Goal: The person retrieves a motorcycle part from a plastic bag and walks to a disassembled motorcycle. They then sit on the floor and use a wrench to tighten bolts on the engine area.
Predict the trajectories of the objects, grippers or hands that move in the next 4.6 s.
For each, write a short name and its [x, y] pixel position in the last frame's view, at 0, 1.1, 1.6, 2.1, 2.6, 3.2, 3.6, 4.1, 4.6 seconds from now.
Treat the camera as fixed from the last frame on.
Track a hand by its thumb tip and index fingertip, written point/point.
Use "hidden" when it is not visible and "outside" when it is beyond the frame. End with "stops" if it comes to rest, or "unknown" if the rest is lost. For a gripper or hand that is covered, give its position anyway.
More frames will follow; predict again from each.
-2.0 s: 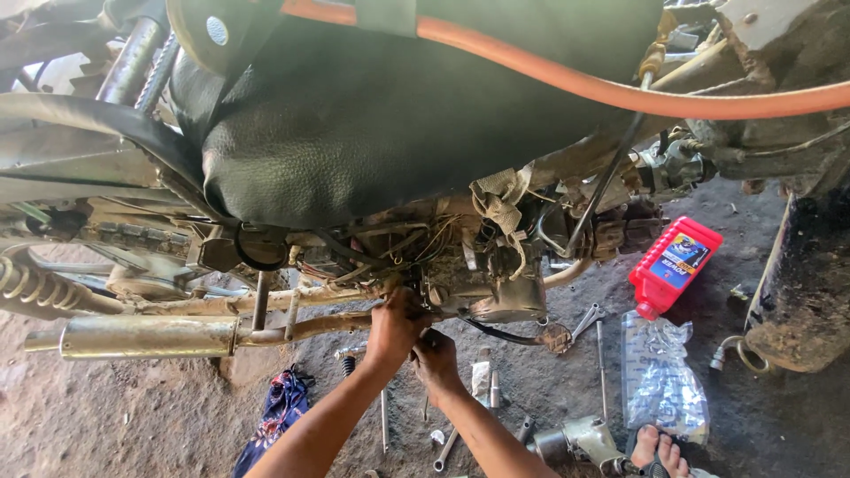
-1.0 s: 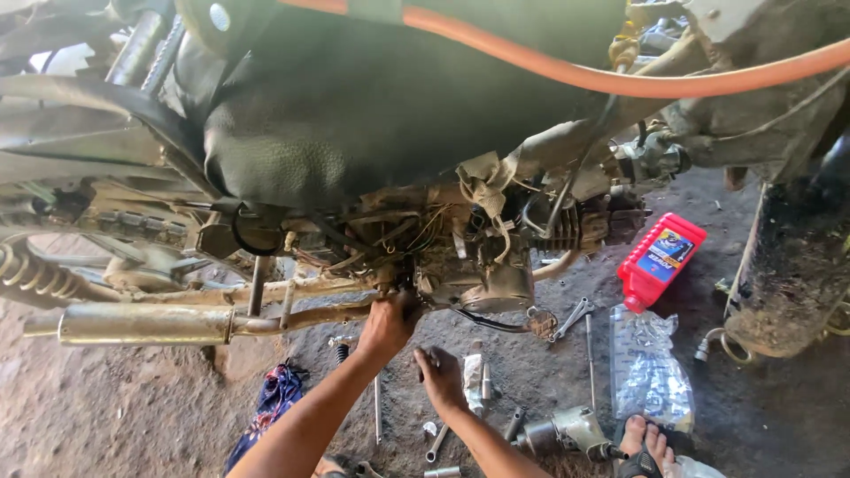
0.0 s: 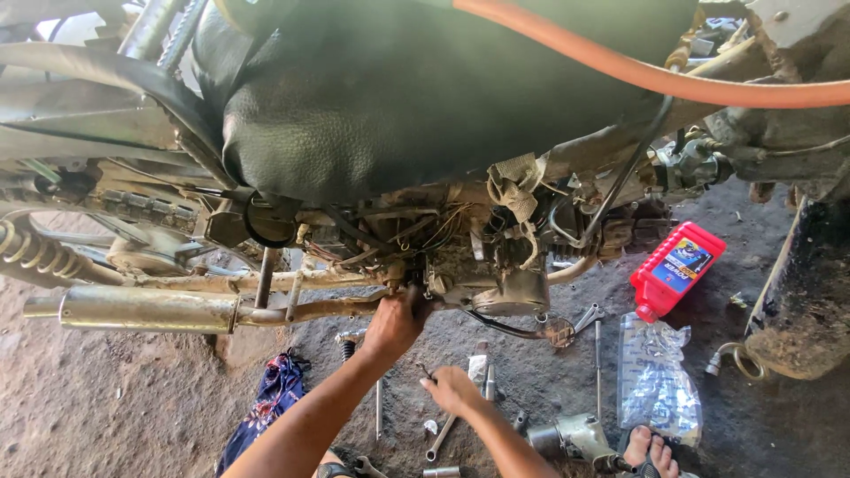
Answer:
steel combination wrench: [440, 388] [461, 375] [463, 369] [469, 366] [468, 364] [425, 378] [457, 377] [466, 377] [475, 372]
right hand: [424, 378]/[437, 392] [446, 376]/[467, 380] [448, 365]/[467, 369] [457, 360]/[474, 359] [456, 357]/[468, 361] [419, 380]/[426, 390] [435, 365]/[458, 373] [444, 369]/[468, 365] [454, 360]/[474, 356]

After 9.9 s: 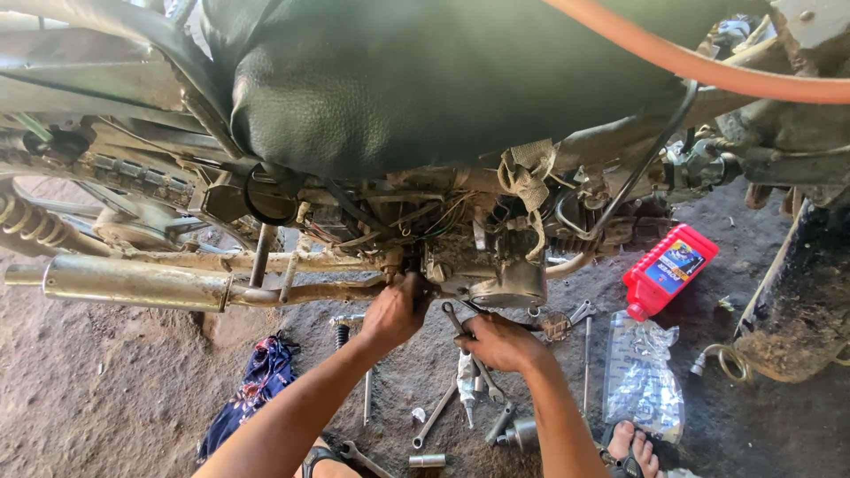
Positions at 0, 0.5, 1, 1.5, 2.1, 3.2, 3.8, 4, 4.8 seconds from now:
steel combination wrench: [473, 352] [472, 352] [450, 328] [450, 325] [436, 340] [459, 337] [417, 336] [408, 335] [451, 339]
left hand: [428, 292]/[416, 287] [429, 292]/[419, 288] [400, 327]/[415, 280] [380, 318]/[433, 289] [383, 316]/[419, 292] [379, 322]/[421, 299] [382, 324]/[431, 292] [383, 325]/[425, 295] [387, 327]/[411, 310]
right hand: [458, 341]/[468, 338] [459, 343]/[466, 340] [443, 320]/[453, 334] [443, 319]/[450, 339] [427, 370]/[435, 376] [463, 372]/[444, 362] [399, 334]/[397, 351] [390, 332]/[389, 335] [439, 343]/[451, 360]

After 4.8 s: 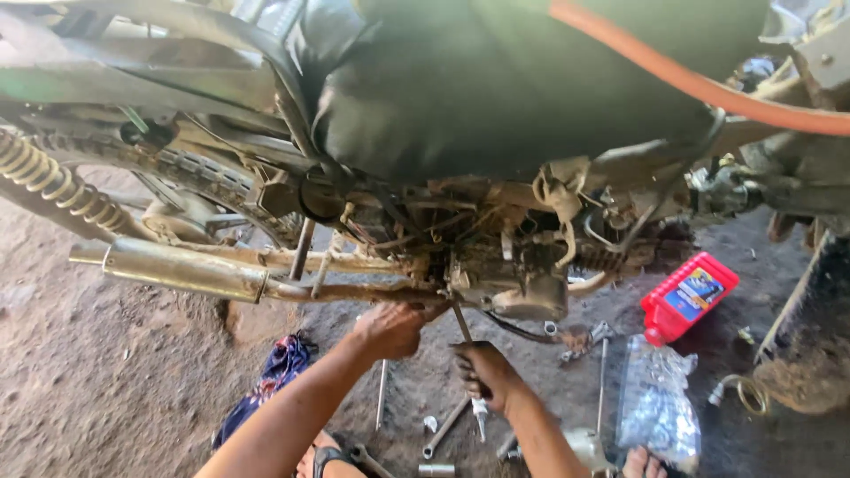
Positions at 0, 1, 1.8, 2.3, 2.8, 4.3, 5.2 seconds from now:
steel combination wrench: [466, 341] [472, 336] [432, 337] [472, 335] [470, 333] [472, 339] [460, 340]
left hand: [405, 326]/[428, 311] [413, 322]/[455, 290] [422, 341]/[429, 315] [414, 329]/[439, 301] [409, 305]/[390, 310] [400, 301]/[394, 301] [390, 293]/[378, 292]
right hand: [454, 344]/[465, 362] [467, 329]/[466, 351] [420, 330]/[410, 349] [464, 335]/[470, 354] [464, 333]/[482, 355] [466, 327]/[475, 357] [453, 335]/[455, 361]

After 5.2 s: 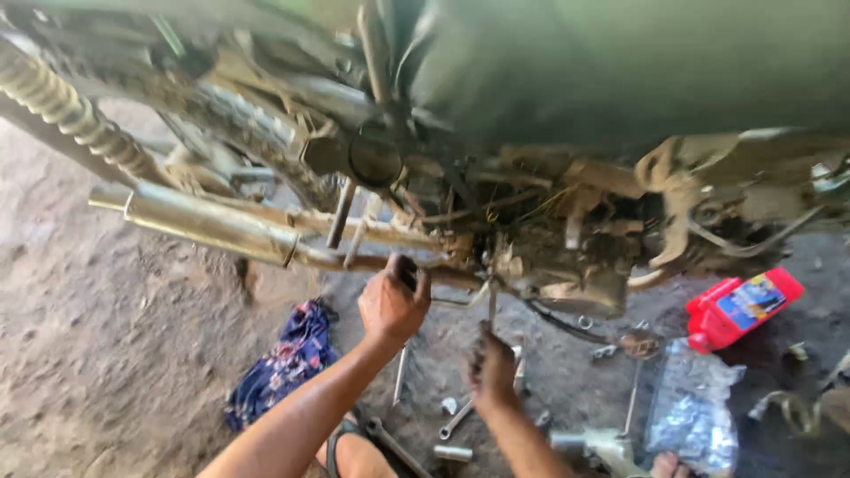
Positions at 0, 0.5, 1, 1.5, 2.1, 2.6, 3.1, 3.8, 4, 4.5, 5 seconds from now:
steel combination wrench: [490, 325] [498, 327] [508, 324] [502, 324] [489, 323] [513, 321] [505, 323] [505, 322] [507, 320] [510, 321] [491, 324]
left hand: [423, 269]/[408, 267] [447, 290]/[436, 280] [454, 298]/[427, 287] [453, 299]/[420, 263] [448, 302]/[427, 270] [437, 302]/[427, 288] [432, 303]/[431, 296] [440, 296]/[426, 293] [437, 287]/[421, 286] [414, 280]/[400, 305] [414, 274]/[402, 303]
right hand: [483, 320]/[483, 348] [497, 313]/[503, 348] [503, 314]/[522, 343] [501, 317]/[513, 347] [491, 318]/[496, 350] [511, 322]/[519, 346] [502, 322]/[518, 352] [502, 316]/[508, 348] [502, 313]/[508, 347] [501, 316]/[514, 347] [489, 317]/[496, 348]

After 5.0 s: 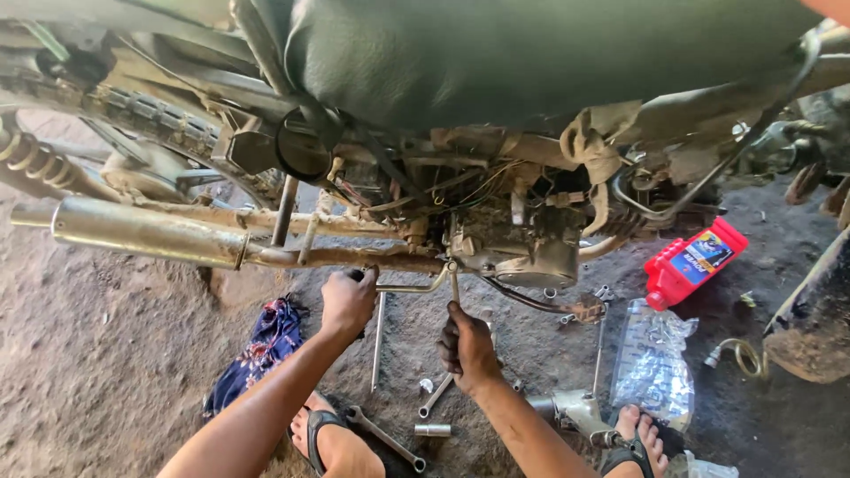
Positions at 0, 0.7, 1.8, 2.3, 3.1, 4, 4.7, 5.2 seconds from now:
steel combination wrench: [456, 311] [449, 310] [473, 312] [471, 310] [468, 316] [492, 311] [492, 316] [483, 318]
left hand: [376, 269]/[367, 298] [375, 271]/[365, 292] [382, 273]/[371, 282] [377, 261]/[365, 275] [402, 279]/[400, 293] [389, 301]/[381, 316] [378, 299]/[377, 303] [386, 268]/[392, 287]
right hand: [453, 304]/[462, 334] [446, 307]/[447, 336] [469, 302]/[485, 329] [467, 310]/[481, 331] [464, 322]/[481, 346] [485, 315]/[504, 338] [483, 322]/[502, 344] [477, 320]/[496, 347]

